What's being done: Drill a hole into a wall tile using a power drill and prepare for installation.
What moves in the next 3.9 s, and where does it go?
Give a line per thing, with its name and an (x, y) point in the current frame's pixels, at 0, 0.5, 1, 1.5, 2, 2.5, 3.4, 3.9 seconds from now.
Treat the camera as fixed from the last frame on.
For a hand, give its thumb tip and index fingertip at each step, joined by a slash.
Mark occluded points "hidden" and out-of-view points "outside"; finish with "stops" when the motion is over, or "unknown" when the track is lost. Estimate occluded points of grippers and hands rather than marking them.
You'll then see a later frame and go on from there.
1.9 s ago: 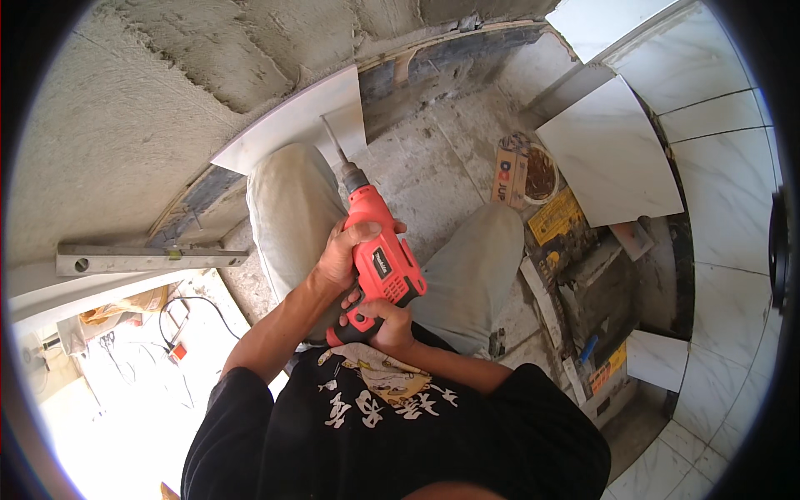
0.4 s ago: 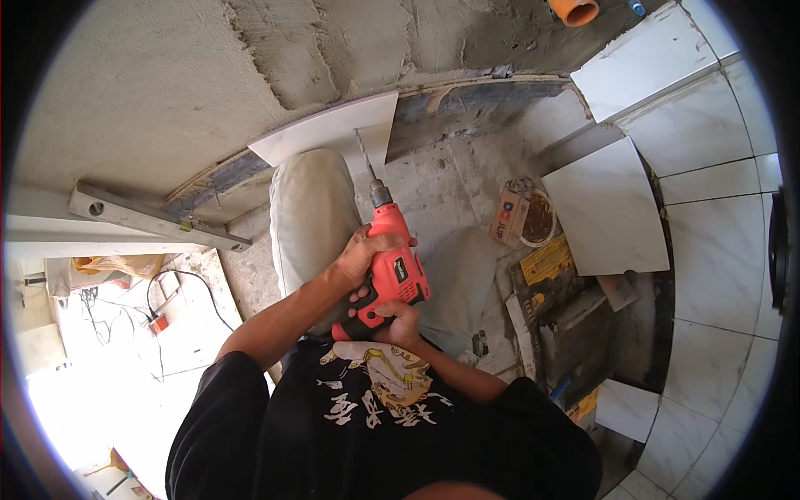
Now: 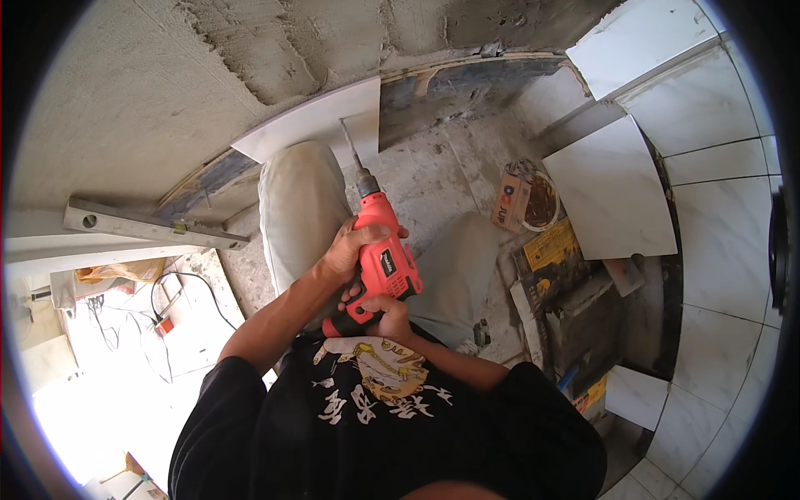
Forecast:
left hand: (385, 231)/(401, 232) (384, 230)/(398, 231) (385, 232)/(399, 234) (384, 228)/(397, 232) (387, 230)/(397, 230) (383, 195)/(396, 213) (398, 216)/(400, 220) (396, 217)/(399, 220)

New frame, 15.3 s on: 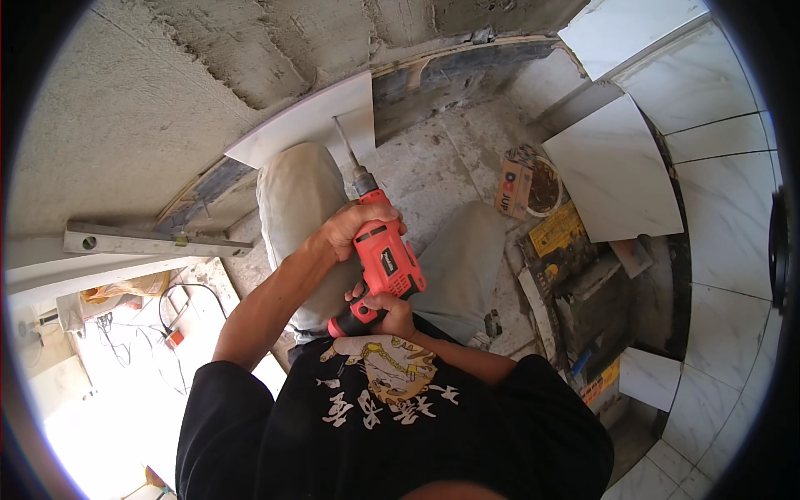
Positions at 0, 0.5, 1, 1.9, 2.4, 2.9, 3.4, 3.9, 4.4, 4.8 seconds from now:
red power drill: (381, 251) (383, 252) (381, 251) (385, 250) (388, 248) (399, 246) (392, 247) stops
left hand: (392, 211)/(398, 218) (393, 211)/(399, 218) (394, 211)/(399, 217) (395, 211)/(399, 217) (398, 210)/(401, 215) (411, 209)/(413, 214) (405, 210)/(406, 215) stops
right hand: (372, 301)/(362, 283) (373, 301)/(363, 283) (371, 302)/(362, 279) (375, 298)/(364, 276) (379, 296)/(369, 280) (387, 296)/(377, 265) (381, 296)/(372, 259) stops

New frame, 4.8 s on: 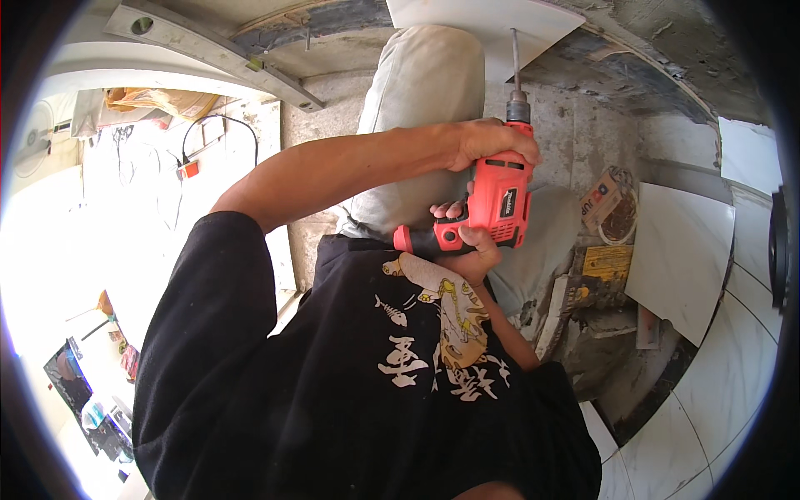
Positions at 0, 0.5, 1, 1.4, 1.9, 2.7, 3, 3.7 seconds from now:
right hand: (467, 231)/(471, 185) (459, 232)/(460, 195) (462, 231)/(465, 189) (461, 232)/(460, 201) (459, 232)/(459, 189) stops

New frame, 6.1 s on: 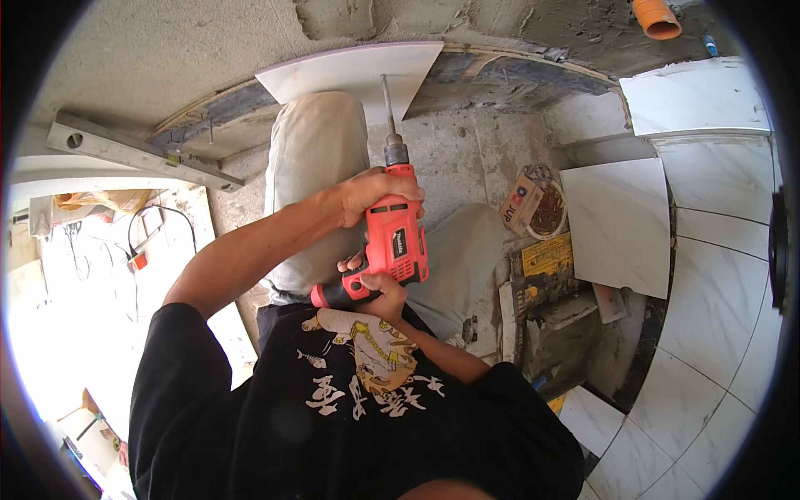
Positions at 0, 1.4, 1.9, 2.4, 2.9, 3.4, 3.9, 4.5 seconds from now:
right hand: (370, 280)/(363, 256) (371, 277)/(363, 244) (369, 278)/(364, 244) (372, 279)/(365, 240) (373, 278)/(367, 238) (364, 279)/(363, 248) (349, 283)/(360, 268) (365, 280)/(362, 245)

